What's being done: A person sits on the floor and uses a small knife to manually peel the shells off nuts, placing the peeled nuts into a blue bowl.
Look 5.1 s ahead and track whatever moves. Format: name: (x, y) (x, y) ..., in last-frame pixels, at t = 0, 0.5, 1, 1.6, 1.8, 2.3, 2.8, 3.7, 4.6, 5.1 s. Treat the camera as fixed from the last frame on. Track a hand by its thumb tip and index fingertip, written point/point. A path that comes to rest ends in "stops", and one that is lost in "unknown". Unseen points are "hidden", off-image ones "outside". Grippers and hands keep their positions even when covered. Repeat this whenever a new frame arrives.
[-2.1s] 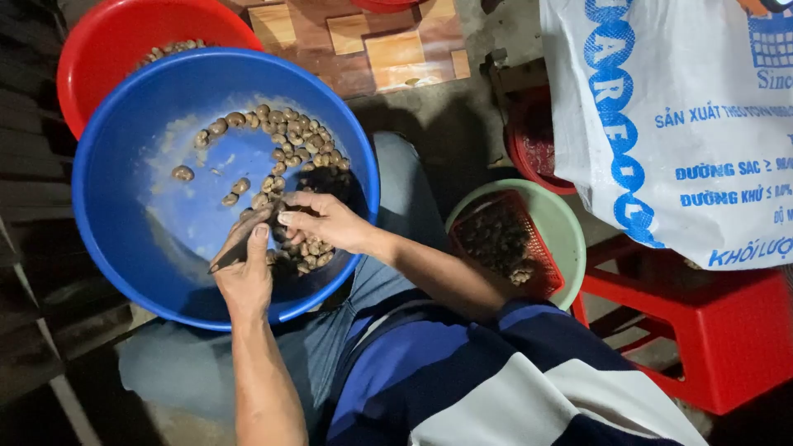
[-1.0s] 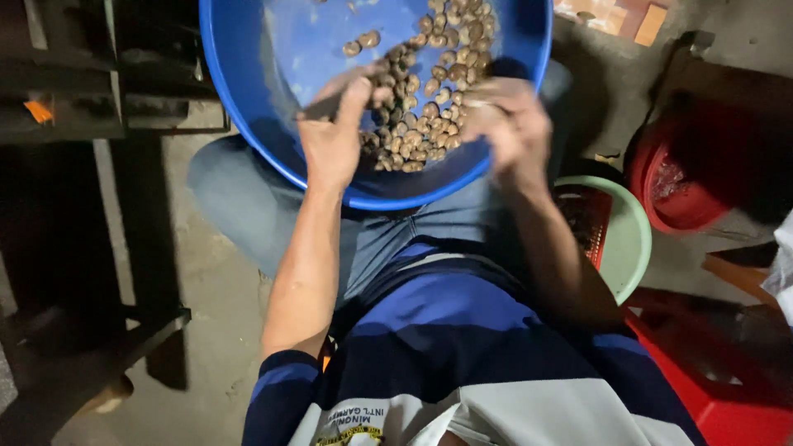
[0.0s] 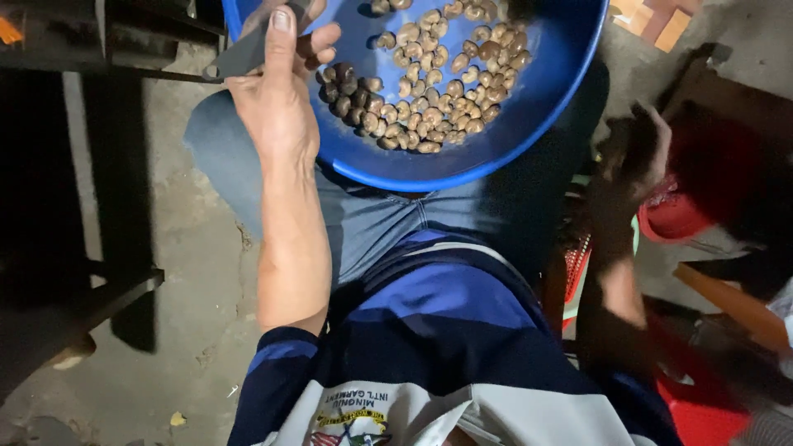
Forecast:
small dark knife: (263, 45) (317, 54) (360, 59) (386, 69) (382, 67) (388, 70) (389, 74) (383, 71) (383, 75) (388, 76)
brown cashew nut: hidden hidden hidden (435, 47) (435, 50) (439, 56) (437, 60) (441, 54) (451, 57) (449, 60)
left hand: (280, 25)/outside (341, 29)/(341, 15) (384, 49)/(386, 35) (419, 61)/(422, 48) (413, 54)/(416, 40) (416, 64)/(421, 50) (421, 65)/(428, 50) (412, 62)/(412, 47) (411, 66)/(415, 49) (421, 67)/(423, 50)
right hand: (617, 130)/(637, 106) (459, 94)/(467, 102) (446, 77)/(439, 69) (447, 54)/(444, 25) (441, 65)/(441, 30) (442, 69)/(440, 35) (440, 74)/(441, 37) (440, 73)/(456, 34) (444, 75)/(461, 41) (440, 78)/(461, 41)

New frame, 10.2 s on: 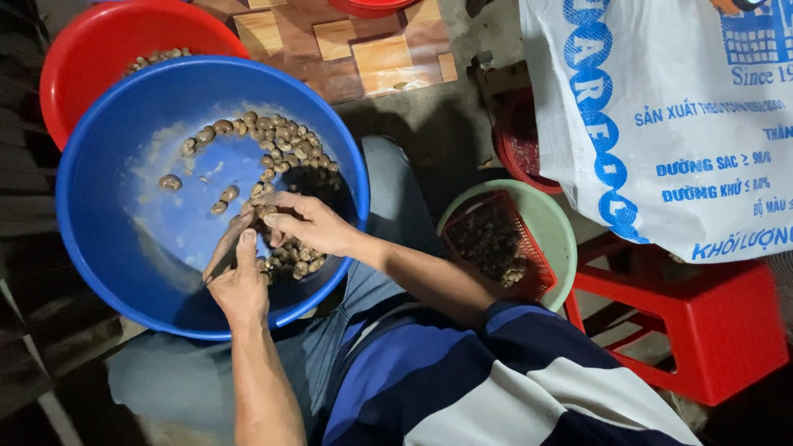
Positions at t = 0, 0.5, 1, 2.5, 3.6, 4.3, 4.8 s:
small dark knife: (233, 250) (207, 251) (160, 265) (210, 248) stops
brown cashew nut: (266, 213) (372, 174) hidden hidden hidden hidden hidden
left hand: (251, 230)/(251, 216) (220, 241)/(217, 227) (167, 258)/(167, 242) (219, 231)/(220, 214) (235, 232)/(241, 221) stops
right hand: (271, 219)/(256, 201) (380, 180)/(363, 165) (480, 209)/(471, 209) (256, 218)/(251, 198) (255, 224)/(253, 204) stops

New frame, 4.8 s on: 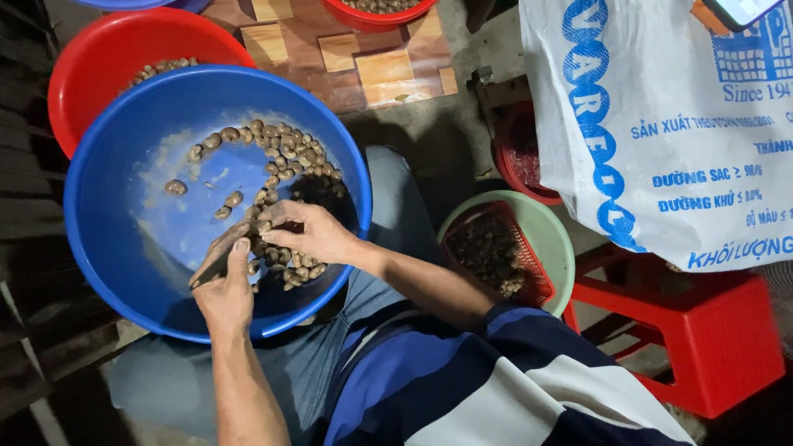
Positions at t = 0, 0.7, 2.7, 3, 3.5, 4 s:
small dark knife: (223, 259) (225, 260) (186, 262) (186, 255) (184, 255) (190, 250)
left hand: (239, 242)/(245, 229) (239, 243)/(242, 230) (202, 244)/(201, 231) (199, 239)/(199, 223) (200, 240)/(200, 224) (202, 236)/(207, 222)
right hand: (265, 238)/(263, 217) (267, 236)/(265, 216) (467, 202)/(458, 198) (315, 214)/(303, 212) (278, 237)/(271, 231) (282, 219)/(276, 211)

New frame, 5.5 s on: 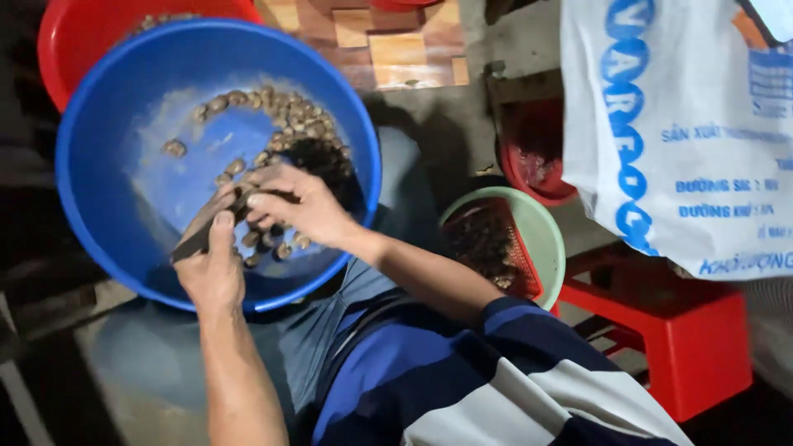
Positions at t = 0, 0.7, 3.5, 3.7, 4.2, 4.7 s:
small dark knife: (207, 232) (193, 238) (201, 217) (202, 225) (212, 227) (220, 226)
left hand: (226, 214)/(229, 203) (205, 219)/(209, 204) (214, 204)/(213, 196) (219, 204)/(222, 196) (229, 208)/(233, 200) (237, 208)/(240, 198)
right hand: (257, 200)/(255, 180) (262, 195)/(248, 181) (291, 208)/(298, 218) (284, 215)/(288, 219) (267, 197)/(265, 188) (264, 205)/(276, 173)

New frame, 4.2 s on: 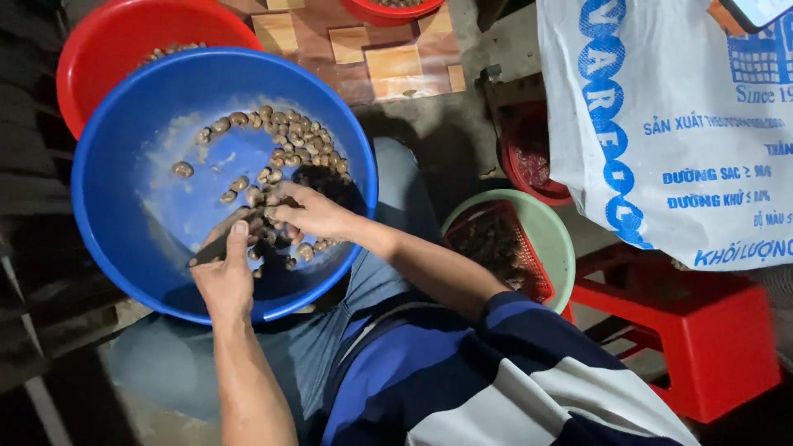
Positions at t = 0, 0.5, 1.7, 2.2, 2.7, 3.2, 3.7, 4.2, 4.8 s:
small dark knife: (223, 244) (231, 243) (229, 243) (219, 245) (220, 251) (264, 232) (273, 227) (239, 263) (214, 255)
brown cashew nut: (270, 212) (271, 212) (264, 213) (262, 212) (260, 208) hidden hidden hidden (252, 216)
left hand: (239, 224)/(242, 217) (246, 224)/(249, 214) (248, 226)/(249, 217) (234, 225)/(240, 210) (239, 229)/(242, 216) (277, 228)/(277, 214) (288, 224)/(287, 207) (259, 248)/(264, 238) (226, 231)/(227, 219)
right hand: (274, 212)/(273, 203) (272, 220)/(283, 188) (269, 227)/(267, 209) (267, 225)/(258, 198) (264, 219)/(258, 198) (293, 220)/(293, 211) (278, 248)/(259, 244) (288, 215)/(276, 215) (265, 222)/(246, 209)

